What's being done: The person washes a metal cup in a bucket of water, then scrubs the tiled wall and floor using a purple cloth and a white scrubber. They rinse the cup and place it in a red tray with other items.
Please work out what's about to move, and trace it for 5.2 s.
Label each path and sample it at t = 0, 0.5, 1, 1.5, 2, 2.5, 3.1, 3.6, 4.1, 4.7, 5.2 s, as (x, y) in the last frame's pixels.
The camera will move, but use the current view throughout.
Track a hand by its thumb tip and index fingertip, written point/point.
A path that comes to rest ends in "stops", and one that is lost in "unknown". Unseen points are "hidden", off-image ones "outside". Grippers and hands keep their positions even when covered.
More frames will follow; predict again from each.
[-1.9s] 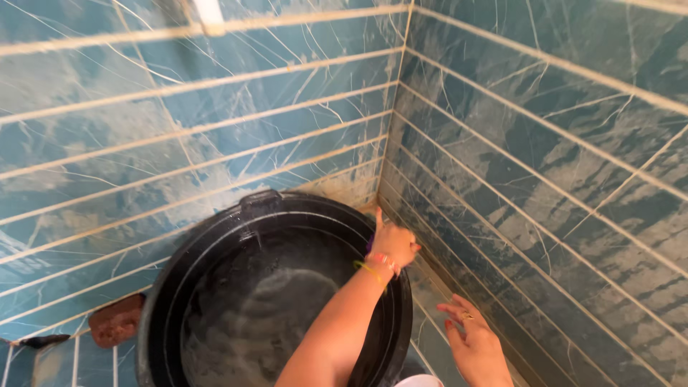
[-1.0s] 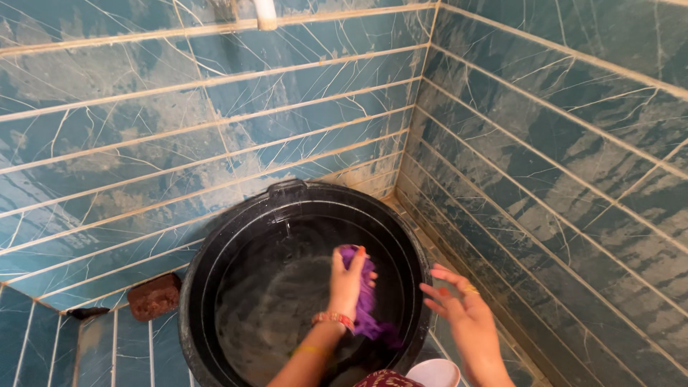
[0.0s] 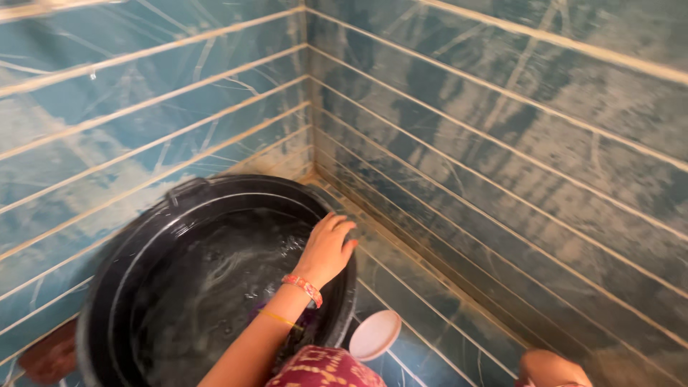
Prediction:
steel cup: hidden (521, 363) (326, 204) (236, 274) (296, 263) (366, 195) outside outside outside outside outside
left hand: (353, 241)/(351, 226) (389, 240)/(395, 230) (330, 241)/(345, 217) (269, 300)/(262, 307) (293, 283)/(300, 283) (343, 214)/(363, 205) outside outside (578, 200)/(520, 177) (533, 183)/(483, 177) (514, 170)/(474, 165)
right hand: (528, 367)/(541, 376) (501, 321)/(500, 322) (369, 254)/(349, 244) (307, 319)/(304, 301) (314, 313)/(308, 306) (390, 266)/(442, 195) outside outside outside outside outside

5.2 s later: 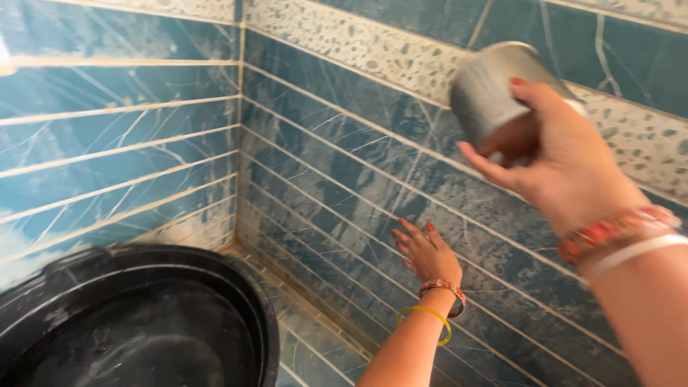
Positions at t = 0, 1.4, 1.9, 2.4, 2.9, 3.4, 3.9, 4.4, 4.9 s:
steel cup: (505, 102) (501, 187) (471, 264) (362, 287) (222, 269) (220, 299) (222, 283) (257, 219) (394, 226)
left hand: (428, 224)/(400, 219) (453, 169)/(444, 148) (465, 232)/(458, 242) (396, 269)/(370, 263) (246, 266)/(234, 246) (211, 331)/(232, 308) (223, 309)/(225, 292) (262, 226)/(264, 214) (403, 217)/(408, 198)
right hand: (519, 92)/(521, 102) (500, 194)/(511, 190) (482, 269)/(484, 272) (412, 307)/(435, 245) (365, 289)/(365, 231) (353, 306)/(339, 254) (364, 315)/(343, 263) (351, 285)/(368, 224) (407, 248)/(383, 228)

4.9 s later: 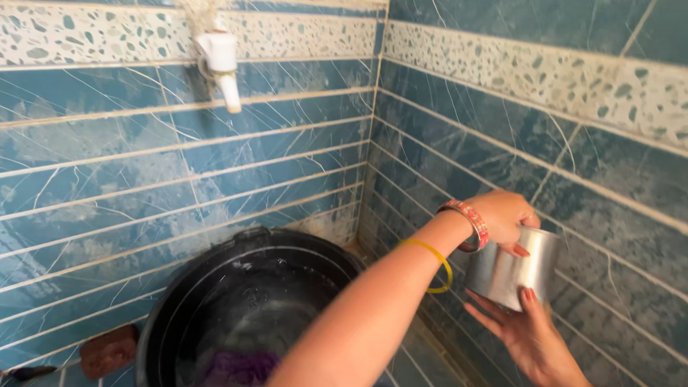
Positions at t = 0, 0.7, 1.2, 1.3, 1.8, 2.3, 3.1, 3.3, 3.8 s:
steel cup: (513, 267) (483, 149) (558, 84) (558, 118) (437, 190) (397, 247) (324, 338) (323, 337) (336, 336)
left hand: (523, 258)/(530, 240) (405, 179)/(407, 174) (401, 189)/(407, 191) (400, 195)/(408, 197) (374, 230)/(381, 233) (379, 254)/(383, 266) (325, 329)/(324, 314) (328, 329)/(326, 315) (336, 334)/(336, 320)
right hand: (527, 290)/(501, 270) (495, 131)/(479, 148) (607, 53)/(593, 79) (580, 98)/(585, 115) (428, 188)/(465, 171) (389, 263)/(436, 226) (320, 339)/(344, 348) (321, 347)/(336, 356) (324, 365)/(347, 344)

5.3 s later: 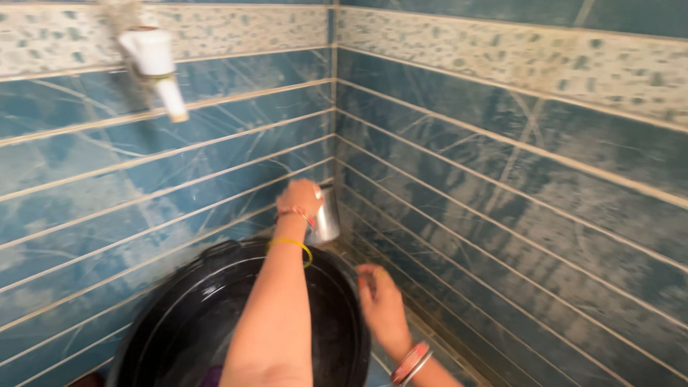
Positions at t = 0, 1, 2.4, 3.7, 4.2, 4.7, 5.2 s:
steel cup: (323, 213) outside (603, 334) outside stops
left hand: (324, 199)/(320, 193) (623, 105)/(640, 99) (508, 299)/(539, 306) (403, 292)/(401, 289) outside outside outside
right hand: (361, 281)/(364, 268) (603, 223)/outside (618, 382)/(596, 279) outside outside outside outside/(662, 379)

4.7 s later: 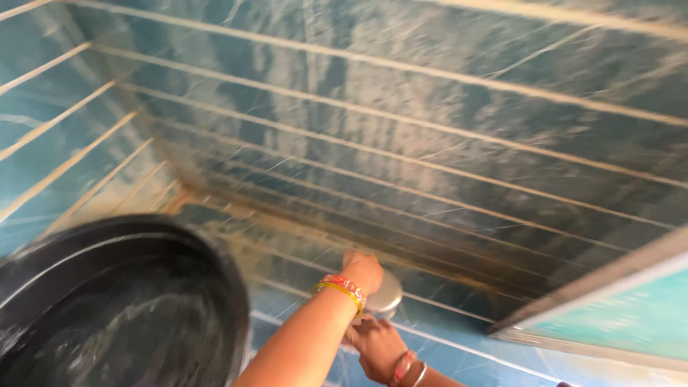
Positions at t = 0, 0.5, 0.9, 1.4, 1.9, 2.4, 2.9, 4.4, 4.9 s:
pinkish-white oval scrub brush: (353, 333) (584, 314) outside outside outside outside outside outside outside
left hand: (367, 282)/(366, 277) (586, 230)/(582, 229) outside outside outside outside outside outside/(670, 150) (684, 170)/(659, 158)
right hand: (367, 351)/(352, 334) (496, 248)/(500, 231) (668, 190)/outside outside outside outside outside outside outside

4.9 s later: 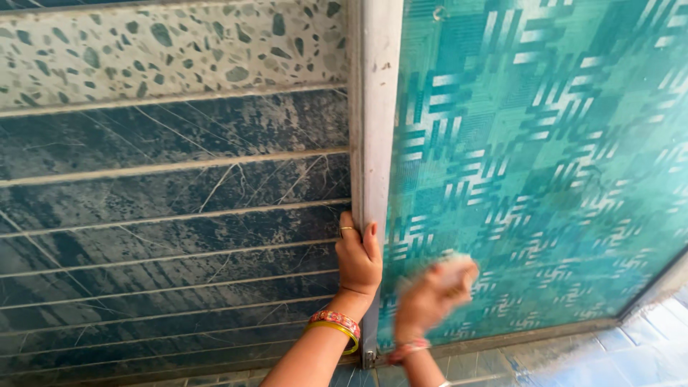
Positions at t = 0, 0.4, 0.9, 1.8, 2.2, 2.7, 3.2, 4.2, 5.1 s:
pinkish-white oval scrub brush: (446, 275) (412, 165) (432, 89) (462, 82) (442, 129) (394, 272) (414, 242) hidden hidden
left hand: (370, 222)/(361, 217) (360, 234)/(356, 221) (361, 241)/(361, 228) (369, 228)/(359, 212) (371, 155)/(384, 168) (368, 137)/(378, 138) (362, 153)/(373, 149) outside outside
right hand: (438, 269)/(461, 268) (402, 177)/(417, 141) (429, 95)/(446, 46) (449, 96)/(479, 44) (430, 139)/(452, 98) (398, 237)/(413, 222) (401, 248)/(420, 232) (297, 377)/(284, 366) outside

